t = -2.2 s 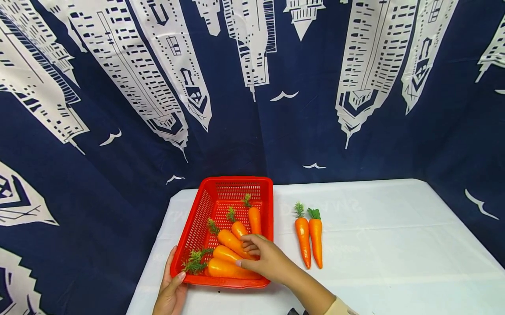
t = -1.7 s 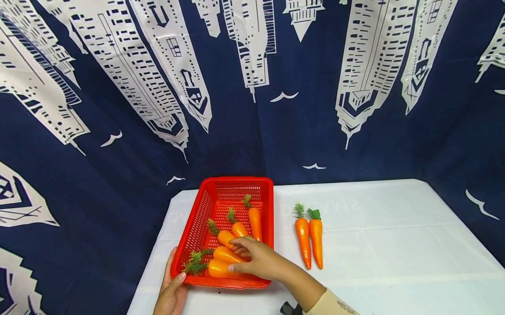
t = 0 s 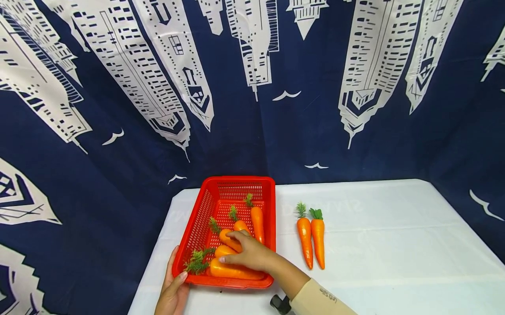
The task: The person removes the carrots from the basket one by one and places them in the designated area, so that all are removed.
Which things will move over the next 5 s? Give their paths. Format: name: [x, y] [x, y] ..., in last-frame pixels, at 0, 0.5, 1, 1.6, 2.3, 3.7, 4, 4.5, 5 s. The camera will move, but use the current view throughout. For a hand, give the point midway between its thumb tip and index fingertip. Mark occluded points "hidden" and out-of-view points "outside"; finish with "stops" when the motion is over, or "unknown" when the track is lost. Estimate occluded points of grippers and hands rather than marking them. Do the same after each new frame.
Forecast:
orange toy carrot: [231, 242] [232, 241] [231, 240] [230, 240] [227, 239] [227, 224] [229, 221] [235, 214] [250, 207]
right hand: [228, 246] [231, 245] [231, 252] [233, 250] [238, 242] [238, 230] [240, 227] [246, 221] [260, 215]

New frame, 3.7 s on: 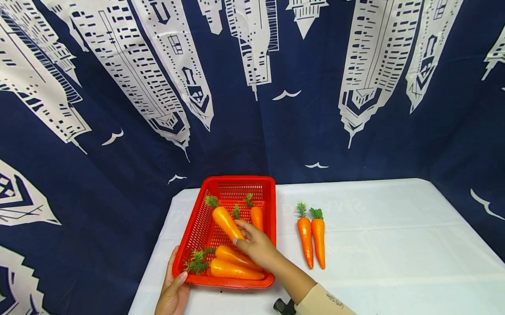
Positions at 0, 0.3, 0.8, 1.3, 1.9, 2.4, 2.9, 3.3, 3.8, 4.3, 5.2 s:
orange toy carrot: [227, 224] [230, 221] [235, 214] [250, 207] [276, 202] [299, 203] [316, 212] [327, 219] [336, 228] [336, 233] [337, 235]
right hand: [238, 230] [240, 227] [246, 221] [260, 215] [284, 210] [306, 210] [324, 217] [335, 225] [345, 236] stops

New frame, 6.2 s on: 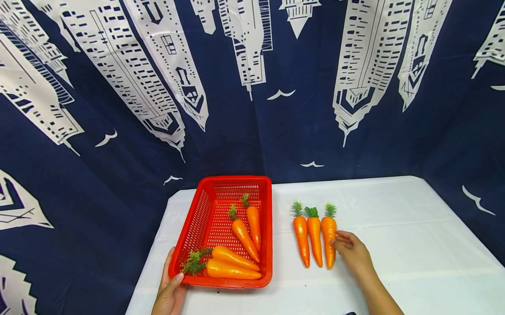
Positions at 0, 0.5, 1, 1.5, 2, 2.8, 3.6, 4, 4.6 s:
right hand: [339, 235] [339, 234] [326, 235] [312, 236] [297, 238] [279, 242] [253, 251] [245, 252] [234, 254]

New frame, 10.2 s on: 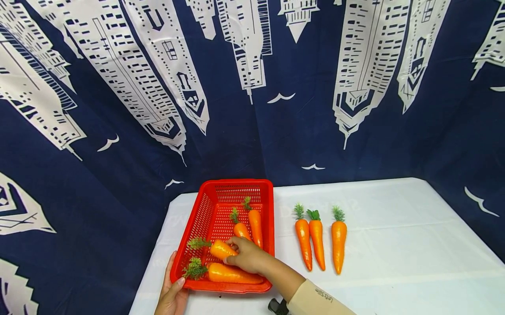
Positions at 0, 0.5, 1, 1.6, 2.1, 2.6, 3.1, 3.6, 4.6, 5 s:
orange toy carrot: [226, 252] [225, 246] [228, 242] [232, 237] [243, 225] [255, 218] [274, 217] [287, 218] [310, 222] [320, 221]
right hand: [229, 254] [228, 246] [231, 239] [236, 233] [246, 221] [260, 215] [279, 212] [292, 213] [315, 217] [326, 216]

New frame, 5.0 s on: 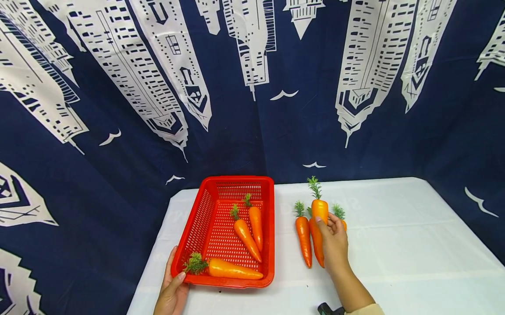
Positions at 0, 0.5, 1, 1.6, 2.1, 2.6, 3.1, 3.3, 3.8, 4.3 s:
orange toy carrot: [321, 219] [333, 221] [342, 223] [351, 228] [348, 233] [344, 235] stops
right hand: [327, 214] [338, 216] [348, 218] [358, 222] [356, 228] [352, 230] [351, 233] [352, 233] [352, 231] [346, 229]

